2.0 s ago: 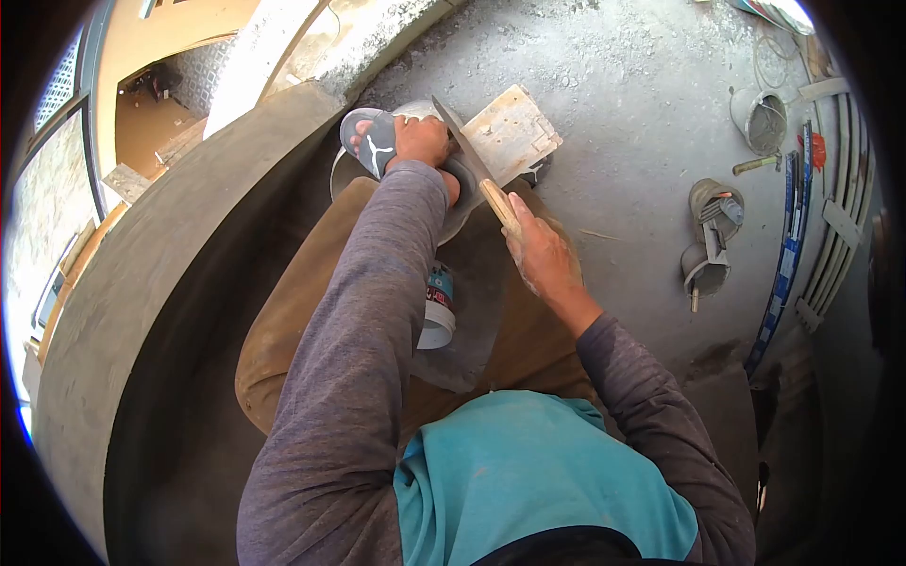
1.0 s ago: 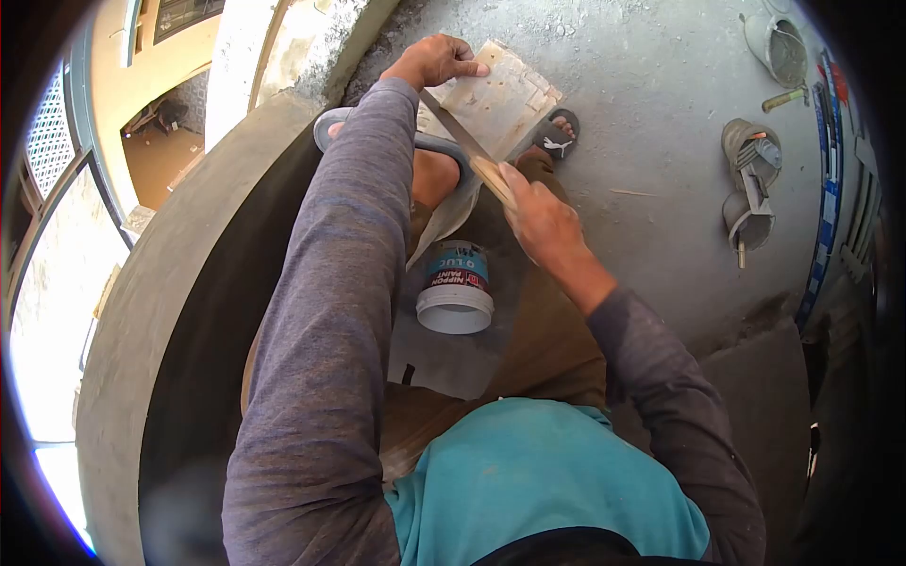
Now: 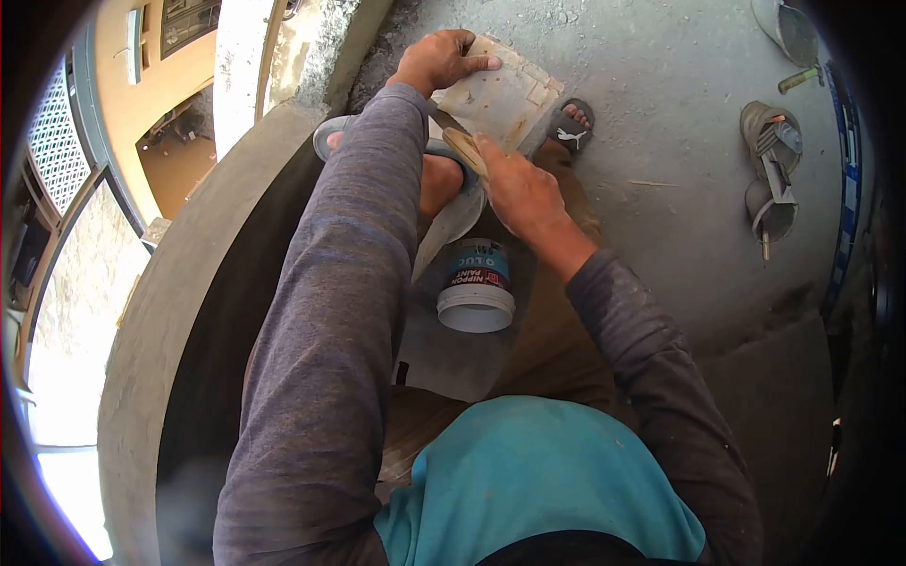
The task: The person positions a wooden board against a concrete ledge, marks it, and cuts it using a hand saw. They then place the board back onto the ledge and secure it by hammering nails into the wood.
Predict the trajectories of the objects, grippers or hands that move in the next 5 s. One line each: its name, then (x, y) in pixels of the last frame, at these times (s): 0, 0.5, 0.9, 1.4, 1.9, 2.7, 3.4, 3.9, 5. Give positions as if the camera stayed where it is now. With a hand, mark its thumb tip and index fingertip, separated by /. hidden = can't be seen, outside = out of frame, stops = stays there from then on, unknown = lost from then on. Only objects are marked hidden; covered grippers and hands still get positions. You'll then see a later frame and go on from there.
hand saw with wooden handle: (459, 139) (485, 172) (484, 169) (537, 215) (483, 157) (498, 167) (531, 208) hidden (491, 153)
short square piece of wood: (503, 96) (504, 98) (502, 96) (490, 97) (497, 96) (500, 101) (505, 99) (457, 107) (524, 109)
left hand: (500, 64)/(473, 49) (503, 63)/(469, 47) (500, 63)/(470, 45) (492, 60)/(464, 45) (499, 61)/(472, 44) (498, 63)/(473, 51) (500, 58)/(470, 44) (538, 70)/(486, 17) (537, 75)/(503, 49)
right hand: (493, 177)/(484, 131) (525, 223)/(524, 175) (528, 216)/(530, 182) (554, 246)/(557, 206) (517, 194)/(522, 168) (538, 212)/(538, 180) (570, 263)/(577, 235) (501, 185)/(507, 160) (513, 181)/(512, 155)

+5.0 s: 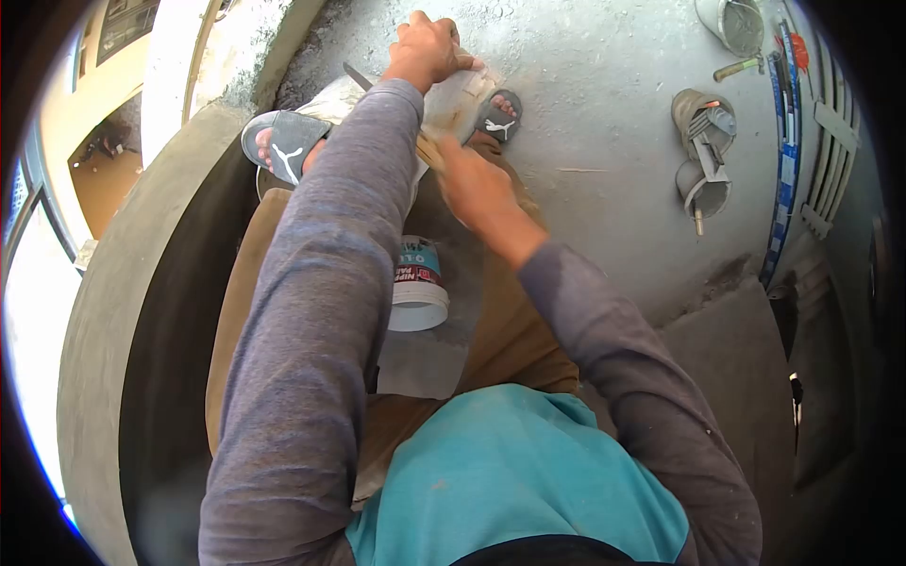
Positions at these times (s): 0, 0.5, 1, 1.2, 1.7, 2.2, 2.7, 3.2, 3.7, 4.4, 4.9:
hand saw with wooden handle: (425, 144) (426, 143) (461, 176) (453, 167) (459, 157) (445, 155) (447, 153) (433, 136) (437, 150) (447, 145) (421, 132)
short square piece of wood: (459, 99) (456, 97) (455, 98) (455, 98) (454, 99) (478, 114) (466, 108) (440, 88) stops
left hand: (473, 65)/(439, 40) (474, 64)/(446, 49) (481, 58)/(448, 39) (476, 61)/(443, 41) (471, 63)/(446, 48) (496, 80)/(473, 60) (484, 64)/(449, 40) (464, 61)/(423, 26) (457, 59)/(421, 34) (466, 58)/(427, 24) (460, 57)/(418, 25)
right hand: (448, 172)/(447, 146) (456, 173)/(459, 158) (506, 222)/(509, 209) (494, 210)/(500, 192) (500, 187)/(503, 178) (469, 185)/(477, 162) (463, 176)/(469, 151) (450, 161)/(456, 143) (469, 178)/(477, 163) (485, 184)/(490, 156) (454, 150)/(452, 137)

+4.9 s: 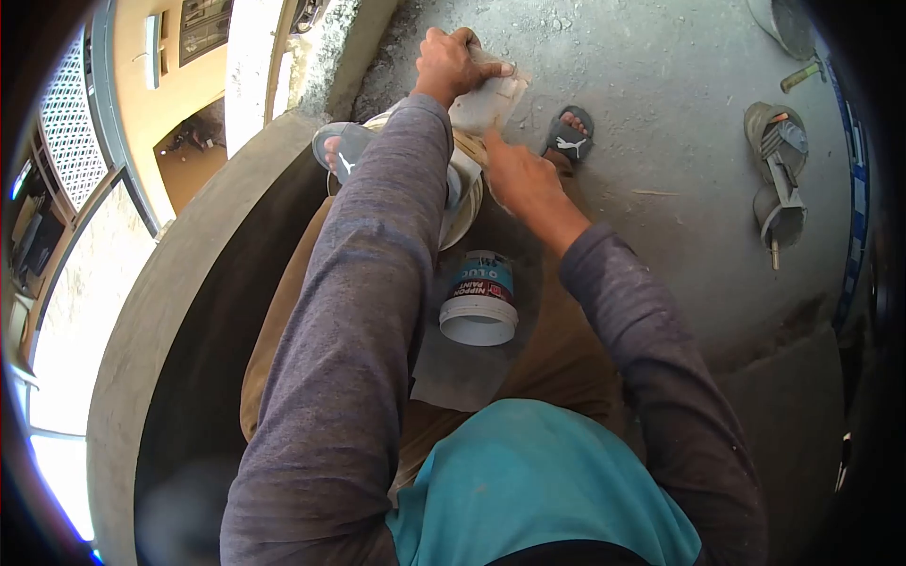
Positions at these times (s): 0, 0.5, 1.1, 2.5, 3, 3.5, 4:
hand saw with wooden handle: (469, 144) (469, 150) (543, 227) (554, 230) (539, 215) (532, 210) (537, 206)
right hand: (501, 162)/(499, 150) (506, 179)/(514, 168) (589, 285)/(596, 260) (601, 287)/(606, 255) (586, 280)/(590, 245) (579, 270)/(588, 243) (583, 264)/(588, 233)

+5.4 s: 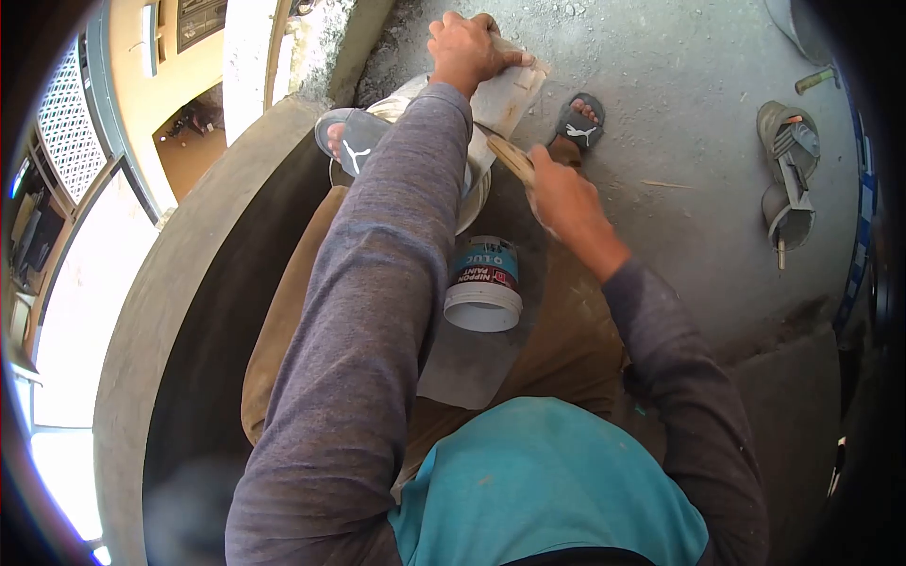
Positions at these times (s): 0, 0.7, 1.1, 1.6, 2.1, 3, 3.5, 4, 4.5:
hand saw with wooden handle: (498, 144) (582, 228) (540, 185) (585, 170) (710, 289) hidden hidden hidden hidden
short square piece of wood: (510, 92) (510, 96) (513, 99) (506, 49) hidden (417, 214) outside hidden hidden
left hand: (521, 58)/(487, 34) (531, 63)/(492, 28) (535, 65)/(496, 33) (514, 10)/outside unknown
right hand: (537, 179)/(540, 162) (623, 288)/(630, 255) (581, 232)/(585, 204) (597, 211)/(609, 197) (695, 326)/(709, 321) unknown

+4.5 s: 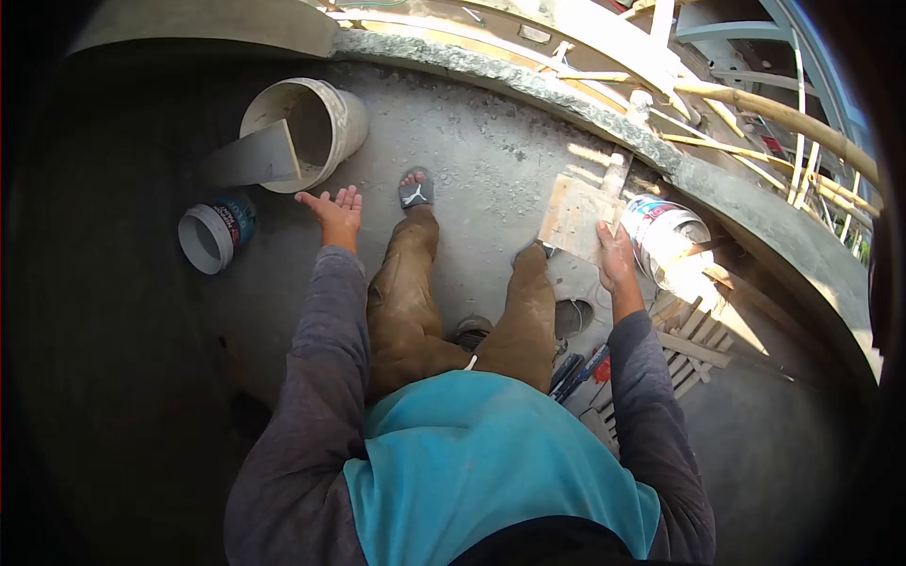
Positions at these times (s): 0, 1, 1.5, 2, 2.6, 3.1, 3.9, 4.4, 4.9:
long wooden board: (248, 158) (281, 177) (505, 200) hidden (432, 86) (506, 146) (491, 122) (495, 98) (495, 101)
left hand: (300, 190)/(332, 188) (333, 250)/(364, 230) (426, 250)/(326, 212) (777, 220)/(680, 156) (426, 107)/(436, 102) (434, 120)/(460, 117) (455, 107)/(471, 114) (463, 78)/(486, 97) (468, 76)/(460, 93)
right hand: (600, 220)/(599, 213) (365, 144)/(372, 146) (824, 287)/(801, 259) unknown

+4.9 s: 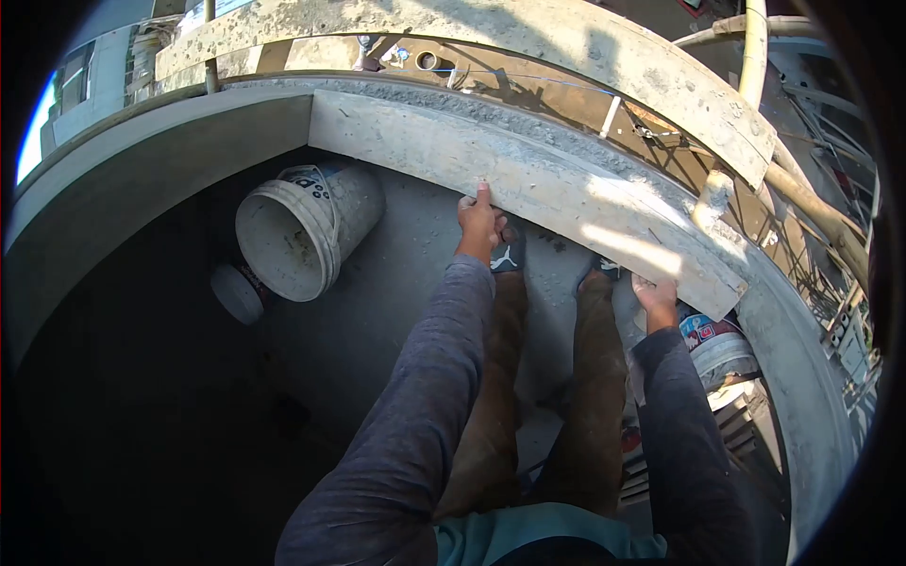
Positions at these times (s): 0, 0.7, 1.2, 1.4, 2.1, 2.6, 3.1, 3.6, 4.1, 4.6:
long wooden board: (531, 187) (621, 230) (636, 225) (642, 222) (653, 226) (652, 233) (660, 237) (670, 241) (662, 238) (571, 190)
left hand: (484, 179)/(477, 192) (570, 232)/(614, 167) (586, 228)/(621, 157) (593, 230)/(623, 155) (600, 231)/(625, 160) (597, 235)/(624, 164) (599, 235)/(625, 159) (598, 236)/(628, 161) (602, 235)/(627, 159) (590, 225)/(611, 152)
right hand: (674, 272)/(654, 254) (693, 277)/(661, 285) (704, 268)/(677, 276) (710, 270)/(685, 281) (720, 267)/(703, 289) (715, 272)/(700, 289) (713, 268)/(699, 291) (729, 277)/(709, 301) (733, 277)/(713, 303) (639, 206)/(679, 205)

